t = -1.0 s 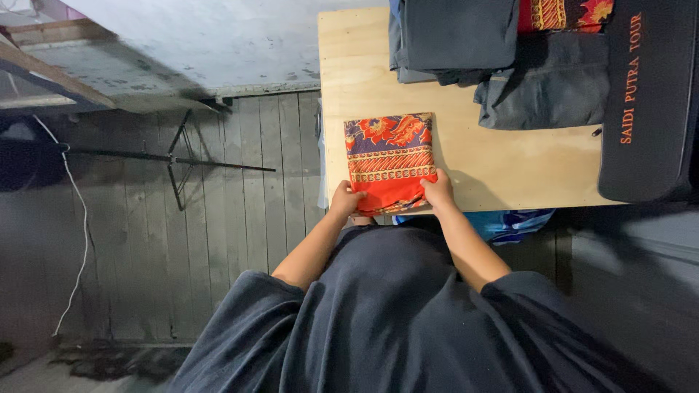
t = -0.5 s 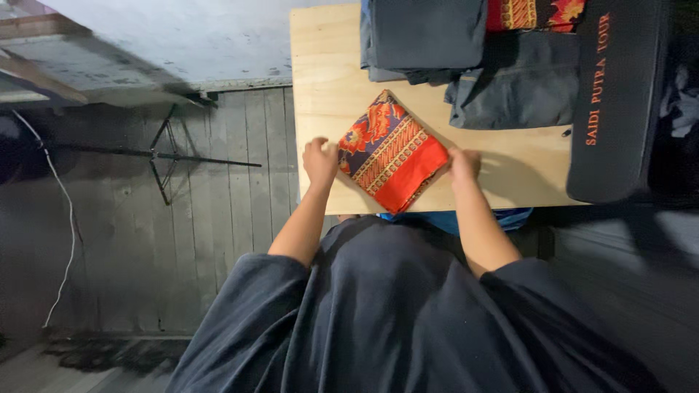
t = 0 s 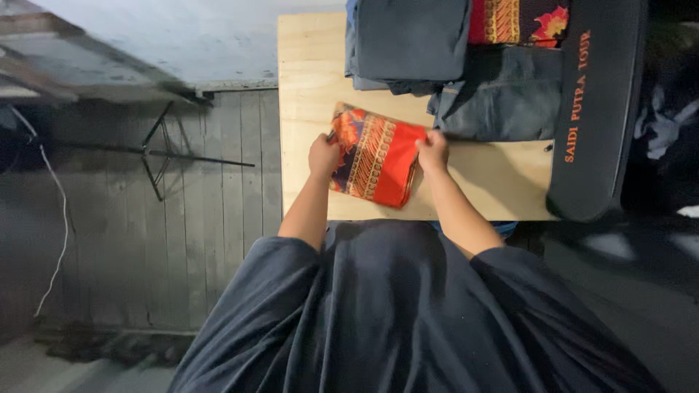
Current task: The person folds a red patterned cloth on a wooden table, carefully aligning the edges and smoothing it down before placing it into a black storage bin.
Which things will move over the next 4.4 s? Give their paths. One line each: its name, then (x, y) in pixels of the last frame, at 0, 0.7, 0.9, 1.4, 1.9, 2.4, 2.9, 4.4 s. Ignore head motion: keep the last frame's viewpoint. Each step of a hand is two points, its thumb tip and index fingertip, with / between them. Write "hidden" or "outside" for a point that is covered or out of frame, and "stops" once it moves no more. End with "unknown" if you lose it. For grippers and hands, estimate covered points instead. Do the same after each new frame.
folded red-orange and purple patterned cloth: (376, 155) (368, 159) (368, 160) (367, 150) (371, 131) (369, 133) (376, 130) (377, 161)
left hand: (339, 146)/(335, 146) (352, 148)/(337, 123) (340, 133)/(320, 121) (339, 115)/(336, 109) (371, 142)/(372, 119) (345, 150)/(330, 129) (345, 87)/(321, 75) (338, 171)/(340, 166)
right hand: (418, 139)/(421, 133) (389, 147)/(399, 118) (399, 144)/(412, 118) (399, 119)/(402, 108) (376, 154)/(373, 126) (385, 151)/(400, 120) (397, 95)/(423, 79) (408, 171)/(403, 169)

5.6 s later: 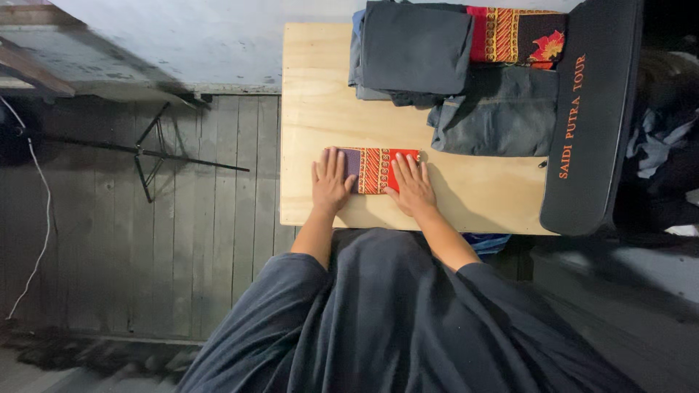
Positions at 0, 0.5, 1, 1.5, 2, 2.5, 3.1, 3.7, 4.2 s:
folded red-orange and purple patterned cloth: (375, 171) (371, 173) (390, 179) (485, 115) (527, 62) (518, 31) (536, 17) (507, 32) outside
left hand: (354, 175)/(339, 152) (338, 162)/(320, 150) (360, 166)/(363, 161) (429, 109)/(435, 96) (479, 63)/(473, 49) (472, 42)/(467, 28) (524, 32)/(533, 8) (489, 50)/(493, 25) (602, 53)/(618, 34)
right hand: (385, 190)/(395, 159) (402, 169)/(424, 158) (419, 170)/(419, 159) (542, 119)/(533, 98) (566, 77)/(570, 61) (562, 30)/(566, 35) (519, 51)/(544, 31) (505, 47)/(532, 28) (604, 85)/(617, 73)

